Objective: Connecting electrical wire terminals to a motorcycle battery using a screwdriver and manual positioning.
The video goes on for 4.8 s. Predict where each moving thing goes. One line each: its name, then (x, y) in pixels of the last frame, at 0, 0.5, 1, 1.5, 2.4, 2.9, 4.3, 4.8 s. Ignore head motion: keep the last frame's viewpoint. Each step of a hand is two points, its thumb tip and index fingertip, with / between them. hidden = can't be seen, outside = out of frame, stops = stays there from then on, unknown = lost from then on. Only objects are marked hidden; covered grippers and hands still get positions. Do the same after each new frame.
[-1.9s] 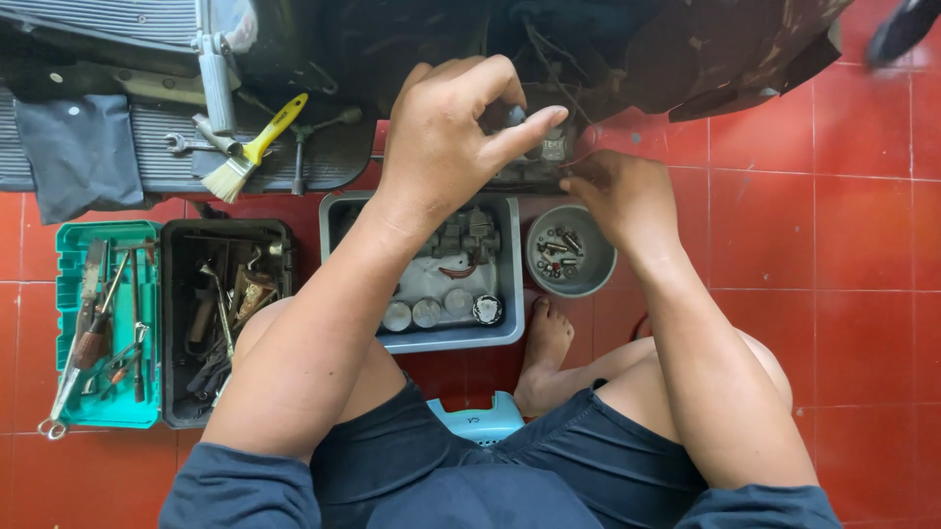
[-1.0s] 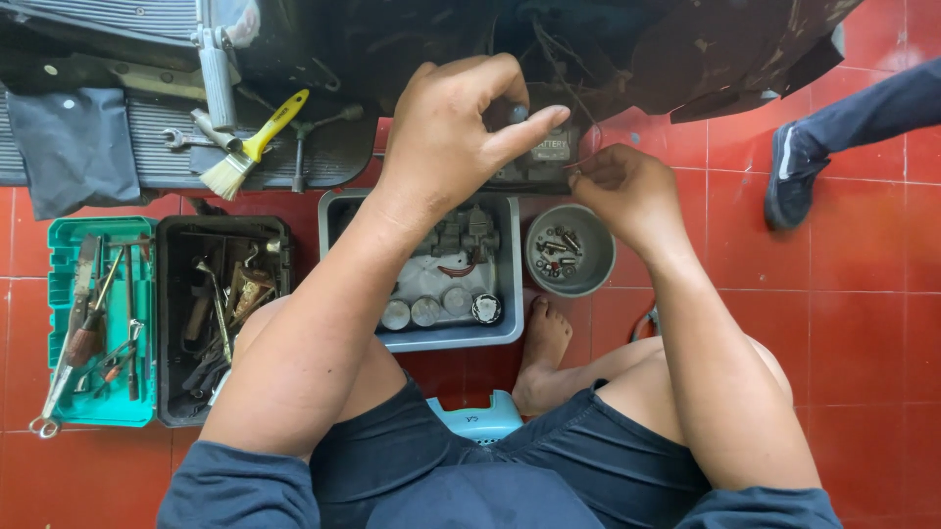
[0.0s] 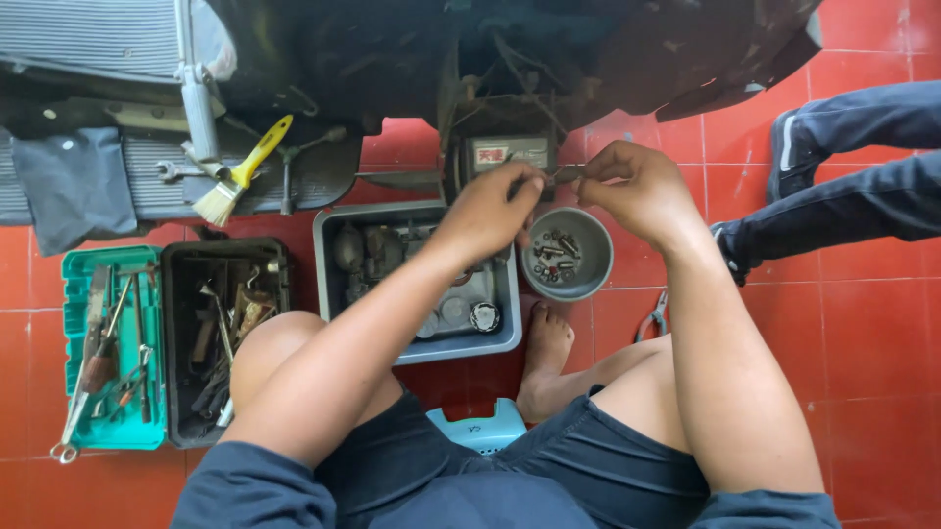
small black-handled screwdriver: (523, 185) (559, 215) (526, 228) (486, 244) (460, 171) (448, 178) (402, 158) (411, 159)
red battery wire: (563, 148) (563, 148) (563, 148) (563, 148) (588, 142) stops
black battery wire: hidden (463, 116) (463, 116) (463, 116) (466, 129) (460, 134) (440, 140) (451, 135)
left hand: (540, 184)/(547, 184) (580, 197)/(587, 189) (576, 235)/(588, 242) (521, 235)/(524, 235) (490, 156)/(494, 153) (478, 169)/(484, 165) (424, 149)/(427, 137) (429, 147)/(431, 138)
right hand: (578, 191)/(587, 174) (587, 183)/(592, 173) (571, 169)/(577, 160) (575, 161)/(582, 156) (565, 186)/(570, 179) (560, 185)/(563, 178) (574, 183)/(569, 184) (588, 175)/(583, 170)

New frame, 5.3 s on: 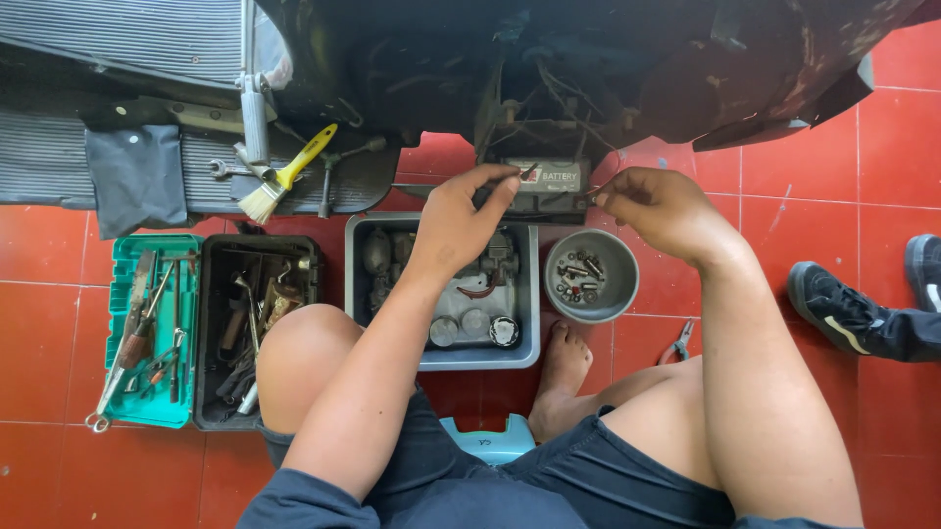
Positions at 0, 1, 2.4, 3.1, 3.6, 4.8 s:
small black-handled screwdriver: (484, 194) (494, 205) (543, 218) (455, 170) (476, 189) (509, 207)
red battery wire: (619, 165) (615, 169) (622, 169) (600, 185) (587, 184) (614, 168)
left hand: (511, 178)/(518, 168) (521, 193)/(526, 192) (561, 216)/(559, 203) (491, 152)/(493, 143) (521, 182)/(520, 172) (544, 196)/(544, 187)
right hand: (608, 207)/(603, 205) (603, 210)/(600, 205) (612, 206)/(612, 198) (641, 188)/(624, 192) (625, 195)/(615, 193) (610, 193)/(606, 192)

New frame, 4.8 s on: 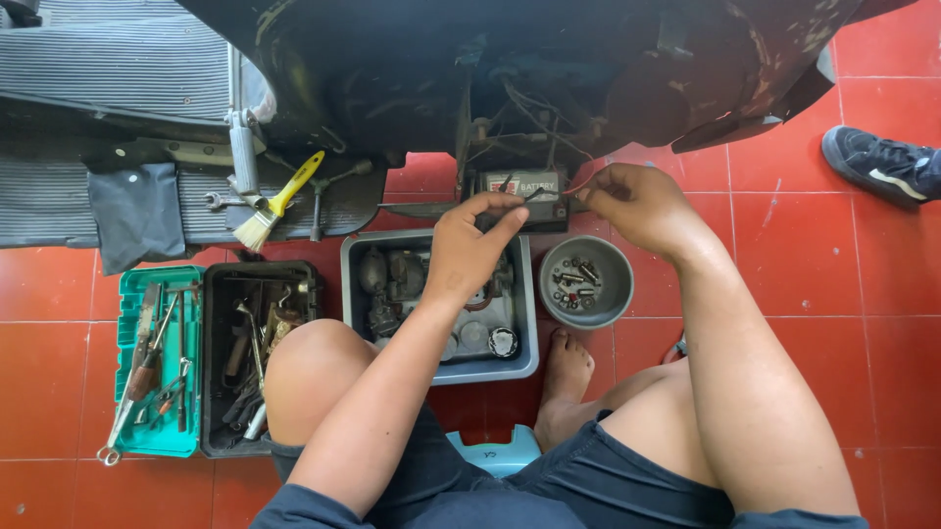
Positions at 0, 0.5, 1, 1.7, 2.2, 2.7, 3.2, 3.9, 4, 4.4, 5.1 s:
small black-handled screwdriver: (490, 219) (469, 213) (472, 214) (478, 217) (517, 192) (512, 197) (508, 196) (512, 193) (512, 191) (524, 192) (526, 209)
red battery wire: (590, 175) (584, 174) (584, 176) (588, 174) (603, 154) stops
left hand: (522, 207)/(522, 198) (502, 198)/(483, 190) (504, 197)/(499, 181) (515, 195)/(510, 182) (547, 192)/(544, 179) (538, 197)/(540, 184) (534, 196)/(533, 183) (534, 196)/(535, 185) (534, 193)/(536, 184) (544, 194)/(548, 184) (548, 211)/(552, 188)
right hand: (586, 200)/(585, 199) (589, 207)/(585, 203) (588, 204)/(584, 200) (598, 204)/(590, 198) (605, 175)/(608, 172) (593, 188)/(591, 184) (615, 181)/(608, 174) (584, 205)/(587, 191) (583, 202)/(583, 190) (591, 175)/(593, 176) (591, 185)/(587, 167)

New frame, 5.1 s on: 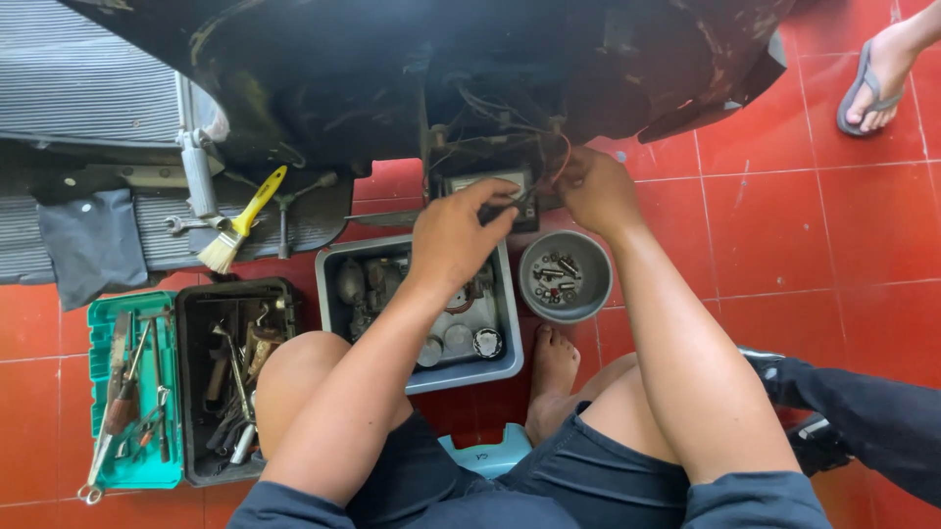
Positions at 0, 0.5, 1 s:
red battery wire: (566, 156) (548, 168) (550, 169)
right hand: (557, 182)/(552, 165) (554, 183)/(554, 170) (559, 202)/(558, 185)

